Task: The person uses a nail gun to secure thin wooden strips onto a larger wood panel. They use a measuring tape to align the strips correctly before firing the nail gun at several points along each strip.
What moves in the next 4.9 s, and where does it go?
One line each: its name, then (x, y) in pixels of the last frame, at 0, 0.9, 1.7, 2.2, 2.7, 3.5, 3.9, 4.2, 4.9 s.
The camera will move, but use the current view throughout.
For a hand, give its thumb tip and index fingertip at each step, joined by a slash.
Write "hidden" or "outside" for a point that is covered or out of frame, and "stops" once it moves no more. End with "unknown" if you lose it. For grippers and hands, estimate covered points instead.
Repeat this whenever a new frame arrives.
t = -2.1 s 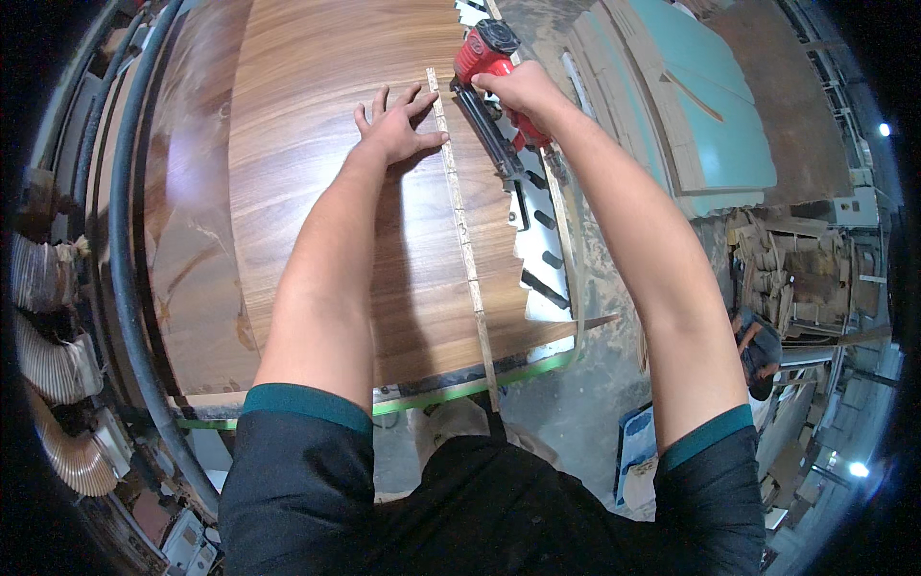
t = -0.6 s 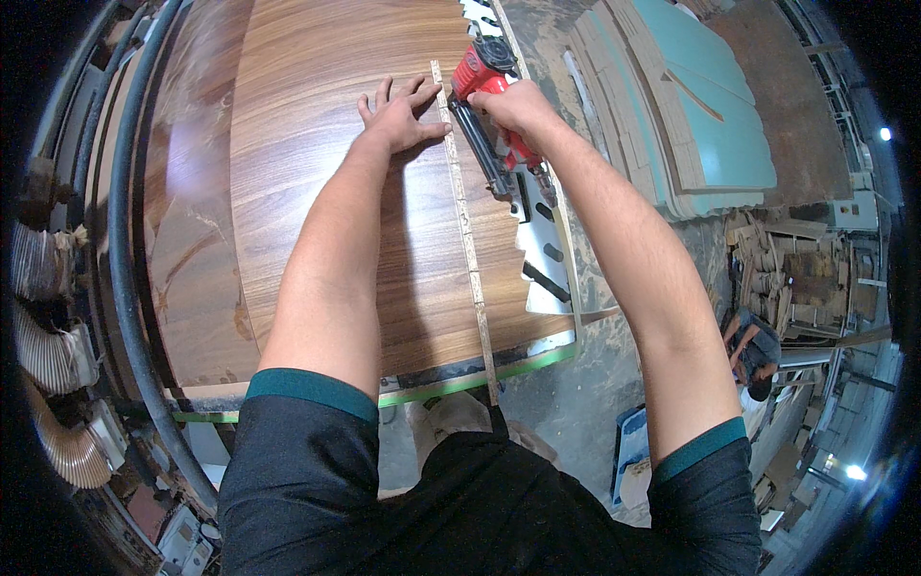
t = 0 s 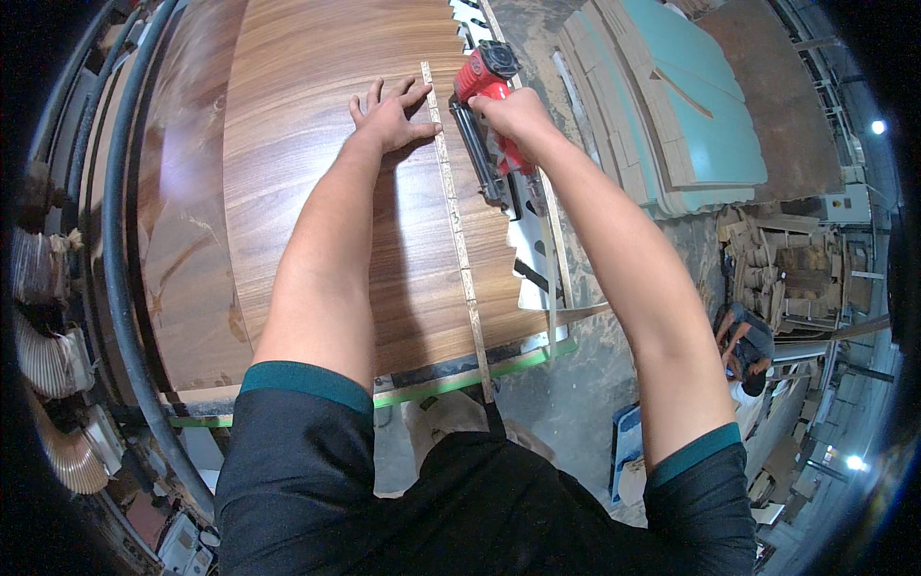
red and black pneumatic nail gun: (495, 118) (494, 137) (492, 136) (492, 134) (488, 136) (502, 170) (501, 168) (505, 179) (513, 208)
right hand: (473, 101)/(493, 120) (473, 126)/(493, 144) (469, 127)/(492, 137) (471, 124)/(491, 140) (467, 126)/(487, 138) (477, 163)/(504, 173) (476, 164)/(504, 173) (480, 173)/(508, 185) (490, 203)/(517, 218)

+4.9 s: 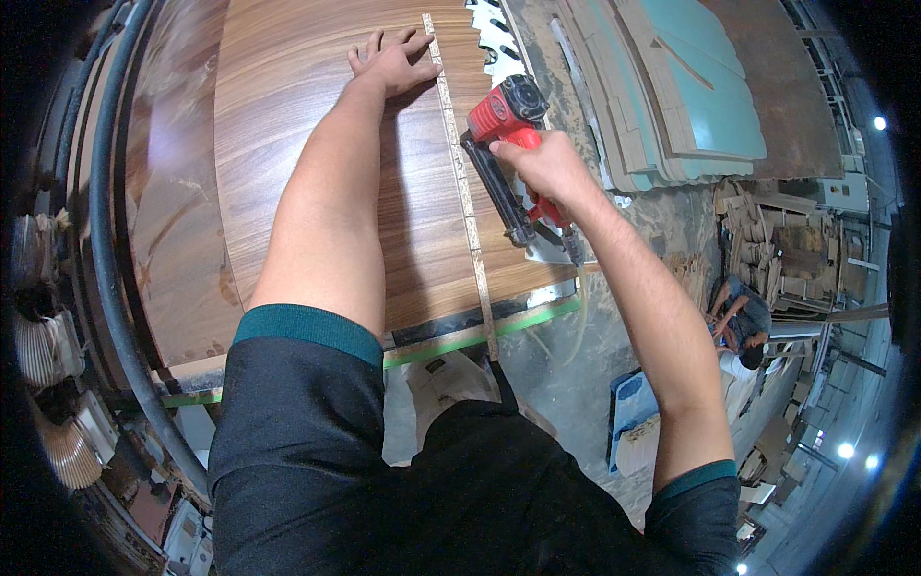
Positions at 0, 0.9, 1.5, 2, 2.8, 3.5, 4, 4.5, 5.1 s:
red and black pneumatic nail gun: (518, 156) (534, 163) (524, 192) (524, 192) (535, 237) (533, 235) (537, 238) (552, 275) (600, 350)
right hand: (495, 149)/(522, 167) (512, 155)/(533, 170) (505, 191)/(524, 201) (507, 194)/(527, 195) (519, 235)/(530, 239) (517, 237)/(531, 240) (519, 239)/(532, 241) (541, 270)/(549, 281) (590, 351)/(591, 344)

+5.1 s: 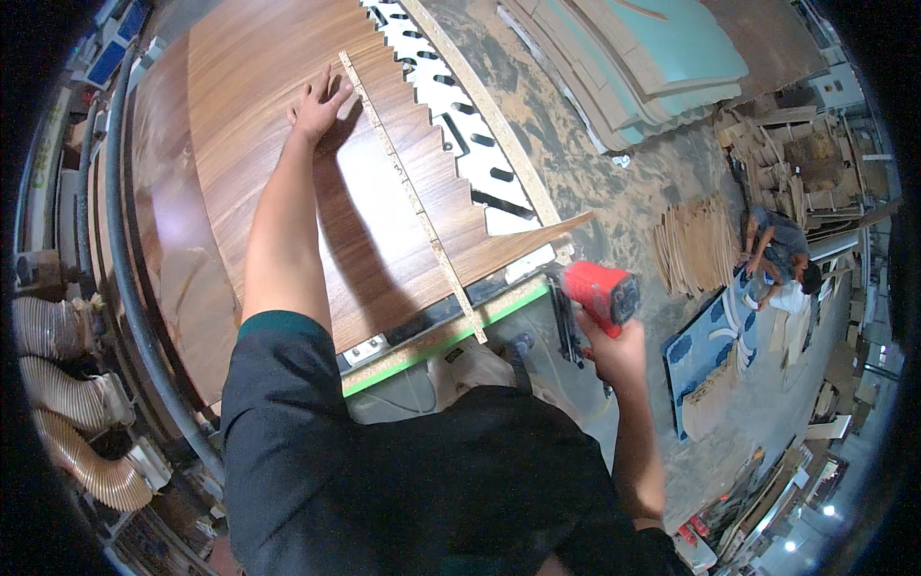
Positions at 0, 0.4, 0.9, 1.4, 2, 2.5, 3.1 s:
red and black pneumatic nail gun: (591, 311) (630, 330) (623, 329) (625, 329) (680, 321) (700, 312) (576, 487)
left hand: (352, 87)/(327, 66) (398, 174)/(368, 129) (411, 184)/(378, 132) (408, 181)/(377, 131) (413, 183)/(381, 163) (642, 391)/(636, 368) (599, 500)/(578, 516)
right hand: (579, 314)/(583, 308) (625, 328)/(627, 321) (616, 332)/(617, 325) (617, 330)/(619, 322) (682, 317)/(687, 312) (723, 292)/(700, 303) (561, 476)/(554, 481)

